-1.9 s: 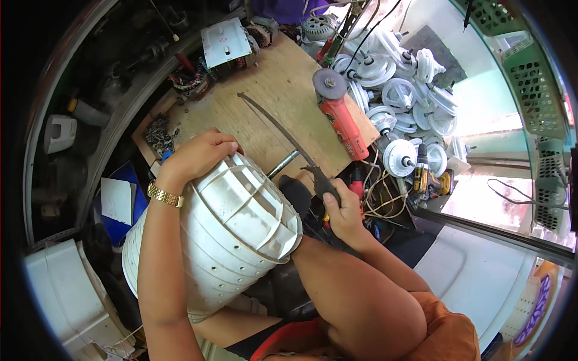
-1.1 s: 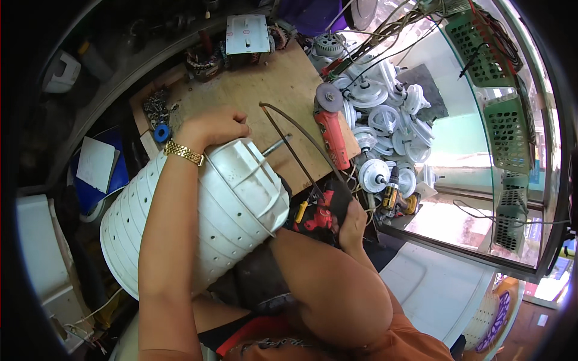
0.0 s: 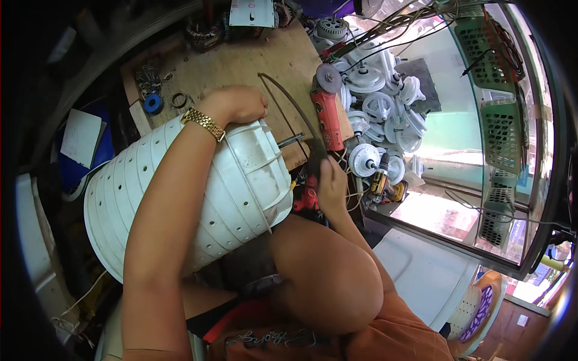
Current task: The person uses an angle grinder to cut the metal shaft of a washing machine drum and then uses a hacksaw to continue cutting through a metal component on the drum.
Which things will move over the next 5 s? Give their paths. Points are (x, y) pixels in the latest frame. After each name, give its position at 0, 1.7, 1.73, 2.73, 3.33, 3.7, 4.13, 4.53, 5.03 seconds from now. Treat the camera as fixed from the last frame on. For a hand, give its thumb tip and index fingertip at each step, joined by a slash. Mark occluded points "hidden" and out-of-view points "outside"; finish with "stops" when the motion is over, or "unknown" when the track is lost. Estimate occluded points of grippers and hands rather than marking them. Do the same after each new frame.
black-handled hacksaw: (303, 120) (323, 160) (327, 163) (328, 159) (311, 133) (326, 152) (317, 144) (302, 120) (297, 120)
left hand: (265, 114)/(256, 118) (252, 119)/(243, 122) (255, 119)/(246, 122) (256, 116)/(248, 120) (264, 115)/(256, 119) (259, 120)/(254, 122) (252, 115)/(244, 117) (254, 109)/(247, 112) (258, 114)/(251, 117)
right hand: (323, 161)/(318, 164) (346, 211)/(337, 205) (348, 210)/(338, 204) (357, 206)/(345, 204) (343, 176)/(335, 179) (359, 203)/(347, 200) (347, 184)/(339, 189) (330, 161)/(323, 163) (315, 149)/(310, 159)

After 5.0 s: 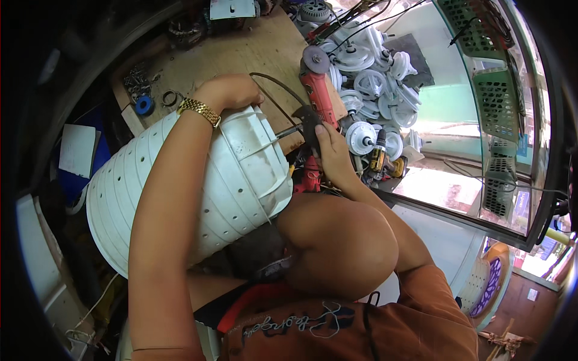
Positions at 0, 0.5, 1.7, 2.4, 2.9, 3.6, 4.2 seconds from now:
white plastic washing machine drum with metal shaft: (199, 188) (199, 182) (211, 172) (203, 179) (194, 189) (184, 190) (187, 184)
black-handled hacksaw: (296, 99) (354, 90) (312, 118) (328, 133) (333, 141) (299, 112) (325, 134)
left hand: (257, 96)/(250, 100) (253, 96)/(244, 101) (251, 93)/(243, 103) (246, 97)/(239, 103) (248, 97)/(241, 102) (239, 93)/(232, 101) (237, 93)/(229, 103)
right hand: (316, 127)/(313, 137) (377, 147)/(373, 147) (347, 168)/(335, 170) (360, 180)/(356, 180) (353, 177)/(350, 179) (327, 153)/(322, 150) (349, 178)/(343, 176)

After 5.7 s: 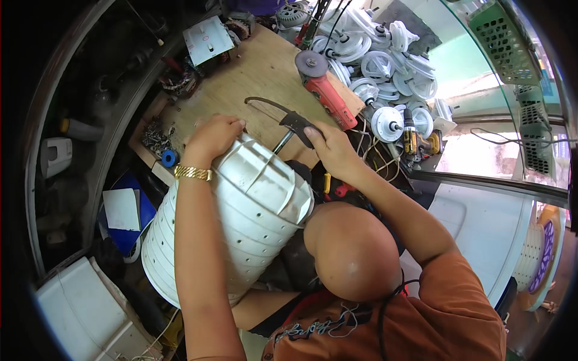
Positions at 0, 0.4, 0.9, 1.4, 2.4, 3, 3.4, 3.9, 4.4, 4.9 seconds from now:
white plastic washing machine drum with metal shaft: (228, 218) (230, 217) (225, 220) (216, 226) (221, 224) (224, 219) (235, 194) (242, 186) stops
black-handled hacksaw: (283, 111) (296, 105) (282, 106) (272, 122) (316, 144) (307, 141) (285, 105) (267, 120) (300, 104) (281, 121)
left hand: (243, 125)/(239, 131) (244, 124)/(241, 131) (241, 126)/(237, 133) (229, 129)/(228, 135) (226, 131)/(225, 138) (222, 130)/(221, 137) (234, 133)/(232, 140) (235, 129)/(233, 138) (231, 129)/(230, 137) (230, 128)/(229, 138)
right hand: (313, 137)/(315, 138) (325, 136)/(325, 142) (308, 137)/(310, 133) (309, 147)/(311, 148) (349, 178)/(345, 176) (339, 174)/(340, 174) (304, 123)/(296, 135) (295, 140)/(294, 137) (320, 135)/(323, 134) (312, 153)/(311, 142)

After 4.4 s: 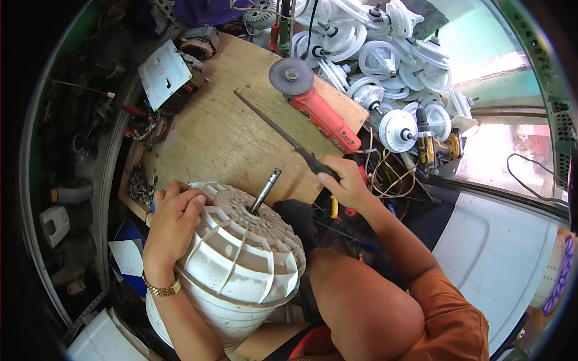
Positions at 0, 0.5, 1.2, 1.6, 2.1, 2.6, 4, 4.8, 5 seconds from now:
white plastic washing machine drum with metal shaft: (228, 264) (226, 265) (217, 273) (217, 280) (214, 283) (217, 283) (213, 291) (215, 280) (214, 288)
black-handled hacksaw: (287, 137) (273, 153) (298, 159) (287, 178) (282, 178) (273, 191) (253, 189) (229, 155) (292, 191)
left hand: (199, 200)/(204, 204) (197, 200)/(203, 206) (203, 201)/(206, 199) (206, 198)/(211, 194) (206, 197)/(208, 195) (207, 194)/(212, 192) (204, 200)/(210, 200) (211, 185)/(217, 178) (209, 195)/(214, 191)
right hand: (317, 177)/(322, 173) (314, 187)/(312, 174) (344, 217)/(344, 213) (341, 232)/(340, 232) (336, 230)/(335, 228) (341, 244)/(325, 214) (319, 229)/(295, 200) (297, 194)/(278, 165) (356, 243)/(341, 211)

